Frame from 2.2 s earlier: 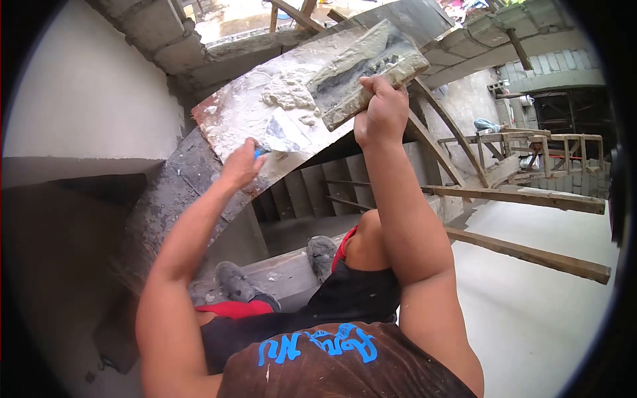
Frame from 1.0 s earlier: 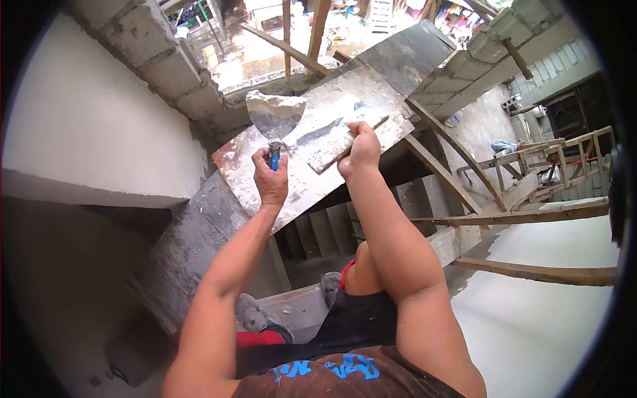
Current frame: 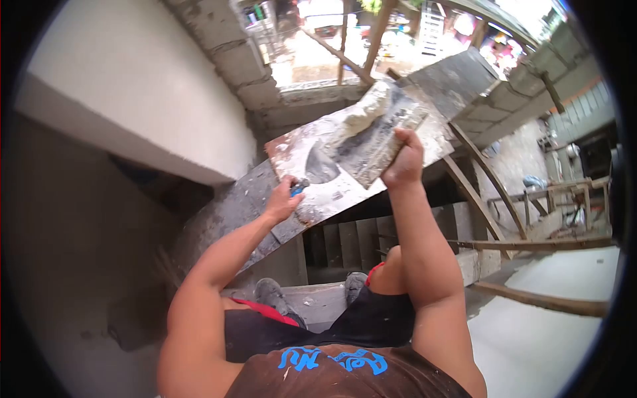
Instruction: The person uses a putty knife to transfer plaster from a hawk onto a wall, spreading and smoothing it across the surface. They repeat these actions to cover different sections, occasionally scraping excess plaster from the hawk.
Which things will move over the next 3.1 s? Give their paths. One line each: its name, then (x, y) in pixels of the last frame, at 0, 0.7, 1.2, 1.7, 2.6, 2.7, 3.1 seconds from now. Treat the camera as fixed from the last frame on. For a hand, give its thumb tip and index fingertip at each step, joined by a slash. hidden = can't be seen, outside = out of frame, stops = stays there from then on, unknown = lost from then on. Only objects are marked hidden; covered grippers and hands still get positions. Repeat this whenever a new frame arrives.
blue-handled putty knife: (317, 169) (303, 181) stops
rectangular plastering trowel: (376, 133) (300, 149) hidden hidden (167, 123) (172, 102) (159, 126)
right hand: (396, 130)/(383, 116) (311, 140)/(311, 142) unknown

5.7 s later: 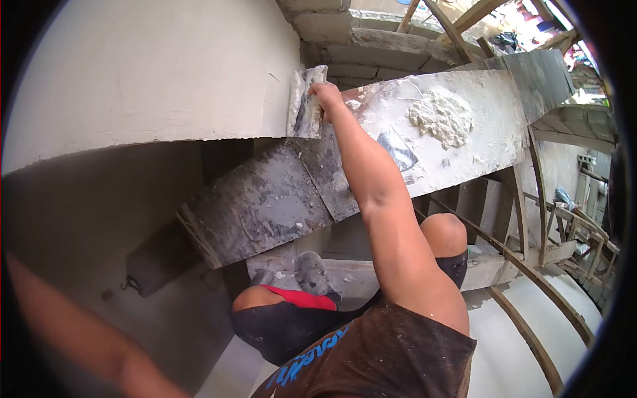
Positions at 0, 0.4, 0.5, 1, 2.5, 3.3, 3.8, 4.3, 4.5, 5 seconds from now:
blue-handled putty knife: (395, 155) (395, 155) (395, 155) (395, 155) (395, 155) (423, 118) (441, 120) (473, 68) (415, 65) (419, 77)
rectangular plastering trowel: hidden (278, 84) (262, 72) (100, 184) (497, 149) (514, 160) (486, 158) (501, 157) (482, 155) (482, 135)

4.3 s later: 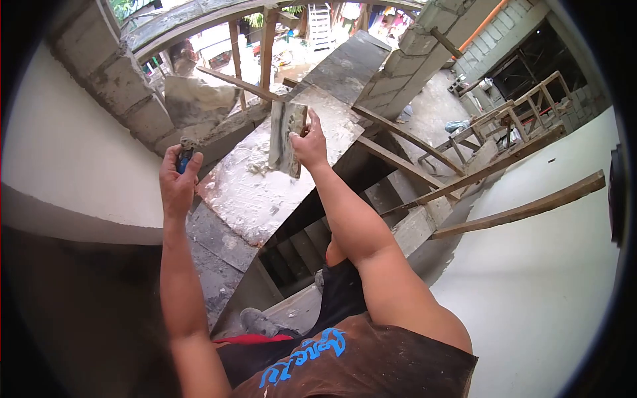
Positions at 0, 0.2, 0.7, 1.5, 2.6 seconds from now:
blue-handled putty knife: (196, 114) (190, 133) (203, 137) (188, 135) (227, 153)
rectangular plastering trowel: (287, 137) (279, 149) (253, 137) (253, 133) (257, 149)
left hand: (198, 154)/(193, 151) (196, 163)/(192, 163) (210, 166)/(206, 168) (195, 165)/(191, 166) (203, 177)/(201, 164)
right hand: (293, 136)/(299, 115) (296, 134)/(297, 129) (276, 144)/(273, 132) (267, 140)/(267, 141) (273, 137)/(254, 137)

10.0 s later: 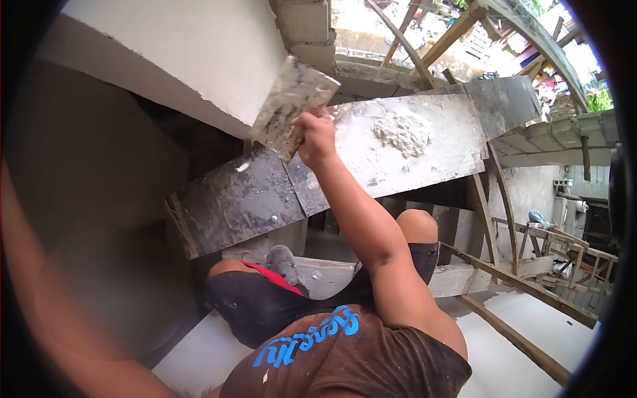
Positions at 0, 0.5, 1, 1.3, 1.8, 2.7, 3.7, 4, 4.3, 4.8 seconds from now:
blue-handled putty knife: hidden (278, 138) (269, 142) (269, 154) (257, 146) (160, 131) hidden hidden hidden hidden
rectangular plastering trowel: hidden (411, 88) (301, 208) (310, 176) (329, 153) (365, 131) (404, 278) (422, 199) hidden hidden

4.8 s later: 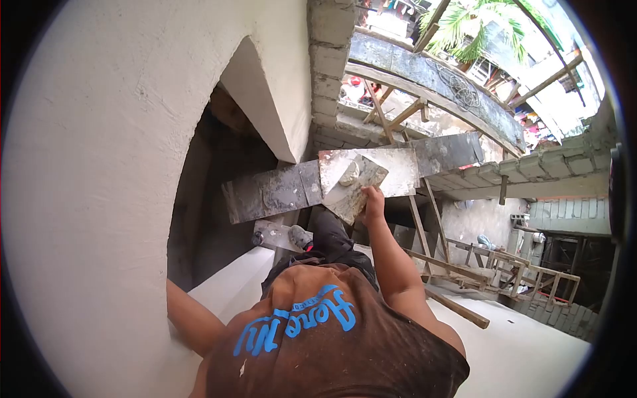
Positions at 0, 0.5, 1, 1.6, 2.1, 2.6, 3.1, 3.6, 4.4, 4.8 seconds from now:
blue-handled putty knife: hidden hidden hidden hidden (246, 151) (262, 136) (271, 153) (155, 199) (216, 164) (257, 144)
rectangular plastering trowel: (354, 187) (329, 122) (307, 92) (297, 6) (313, 92) (319, 126) (305, 156) (297, 119) (275, 26) (294, 140)
left hand: (119, 246)/(124, 239) (122, 245)/(130, 240) (119, 247)/(128, 244) (133, 227)/(144, 226) (233, 176)/(243, 186) (242, 168)/(252, 178) (251, 176)/(251, 157) (150, 191)/(152, 191) (177, 185)/(182, 184) (242, 169)/(253, 173)
right hand: (364, 187)/(361, 183) (337, 121)/(334, 116) (310, 85)/(307, 87) outside (321, 108)/(314, 91) (329, 143)/(321, 123) (322, 146)/(308, 143) (303, 113)/(301, 114) outside (310, 151)/(293, 130)

